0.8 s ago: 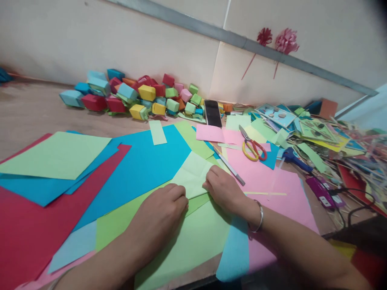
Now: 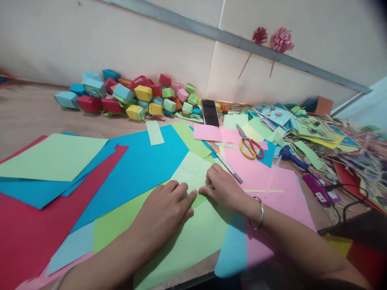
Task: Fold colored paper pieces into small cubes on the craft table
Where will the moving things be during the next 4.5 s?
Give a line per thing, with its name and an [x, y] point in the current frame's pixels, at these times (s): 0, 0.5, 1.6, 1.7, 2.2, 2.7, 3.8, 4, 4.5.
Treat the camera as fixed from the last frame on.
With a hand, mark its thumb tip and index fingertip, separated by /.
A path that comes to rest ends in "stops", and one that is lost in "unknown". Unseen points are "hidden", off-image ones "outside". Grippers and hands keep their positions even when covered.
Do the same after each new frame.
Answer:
small pale green folding paper: [190, 175] [192, 175] [194, 173] [196, 173] [191, 161] [191, 160] [191, 157] stops
left hand: [186, 208]/[194, 194] [197, 211]/[203, 190] [181, 196]/[182, 199] [179, 195]/[180, 198] [182, 168]/[177, 170] [184, 172]/[182, 168] [191, 178]/[193, 180] [191, 178]/[195, 179] [192, 181]/[199, 175]
right hand: [200, 189]/[209, 184] [209, 187]/[220, 186] [218, 168]/[207, 165] [219, 170]/[202, 169] [199, 177]/[199, 180] [198, 168]/[203, 171] [197, 167]/[202, 167] [196, 169]/[201, 168] [205, 169]/[209, 168]

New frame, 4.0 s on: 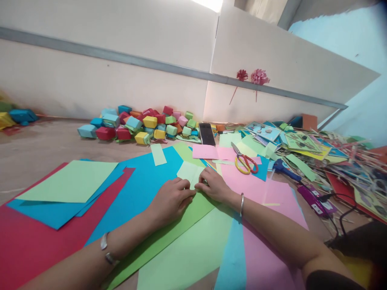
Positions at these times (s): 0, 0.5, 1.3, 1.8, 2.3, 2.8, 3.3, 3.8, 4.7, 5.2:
small pale green folding paper: [190, 175] [191, 175] [194, 175] [195, 178] [195, 182] [193, 182] stops
left hand: [191, 195]/[195, 196] [192, 198]/[199, 192] [191, 195]/[195, 190] [180, 186]/[184, 192] [184, 191]/[185, 192] [184, 194]/[188, 193] [184, 194]/[187, 194] [190, 188]/[187, 193] [189, 189]/[195, 191] [193, 197]/[197, 194]
right hand: [196, 186]/[200, 185] [204, 185]/[207, 185] [213, 175]/[206, 176] [207, 181]/[201, 185] [205, 190]/[200, 196] [197, 186]/[204, 188] [195, 187]/[204, 187] stops

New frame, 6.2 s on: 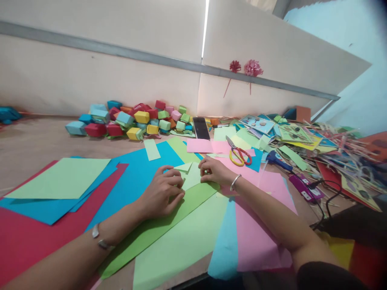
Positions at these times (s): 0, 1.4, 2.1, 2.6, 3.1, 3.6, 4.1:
left hand: [183, 192]/[181, 199] [181, 183]/[184, 183] [184, 184]/[182, 188] [186, 185]/[189, 185] [186, 185]/[189, 186] [187, 189]/[188, 187] [187, 190]/[189, 189]
right hand: [200, 181]/[204, 178] [194, 183]/[195, 186] [190, 177]/[196, 177] [191, 178]/[196, 175] [190, 177]/[198, 176] [198, 181]/[206, 178] [198, 181]/[206, 178]

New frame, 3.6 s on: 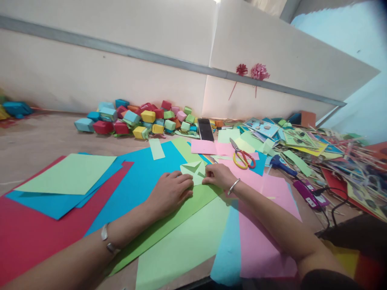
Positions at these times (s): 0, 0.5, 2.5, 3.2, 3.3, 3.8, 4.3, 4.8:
small pale green folding paper: [193, 172] [194, 173] [186, 165] [180, 174] [182, 175] [183, 171] stops
smartphone: [206, 130] [206, 130] hidden [262, 194] [263, 196] [261, 203] stops
left hand: [191, 190]/[191, 188] [191, 191]/[193, 190] [182, 176]/[181, 178] [185, 183]/[178, 173] [186, 180]/[182, 167] [185, 179]/[184, 173] stops

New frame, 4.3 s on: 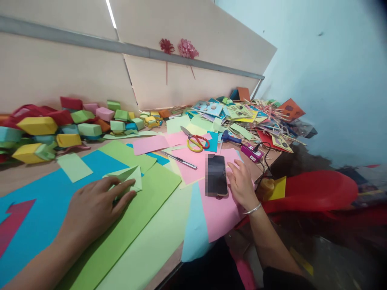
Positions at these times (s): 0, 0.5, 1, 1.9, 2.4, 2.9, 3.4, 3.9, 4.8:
right hand: [228, 172]/[225, 164] [226, 181]/[220, 182] [223, 180]/[217, 181] [225, 175]/[219, 175] [225, 177]/[219, 176] [221, 187]/[225, 166] unknown

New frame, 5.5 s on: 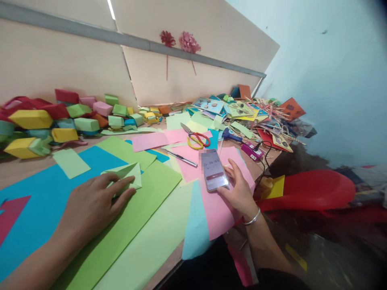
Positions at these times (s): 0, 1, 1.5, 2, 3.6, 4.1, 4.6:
smartphone: [214, 170] [211, 167] [217, 160] [217, 158] hidden hidden [185, 129]
left hand: [131, 184]/[132, 178] [131, 184]/[132, 178] [131, 184]/[132, 179] [130, 184]/[133, 179] [136, 186]/[135, 182] [139, 186]/[137, 181] [136, 187]/[136, 182]
right hand: [218, 186]/[227, 158] [218, 183]/[219, 170] [221, 180]/[223, 163] [221, 180]/[221, 162] unknown

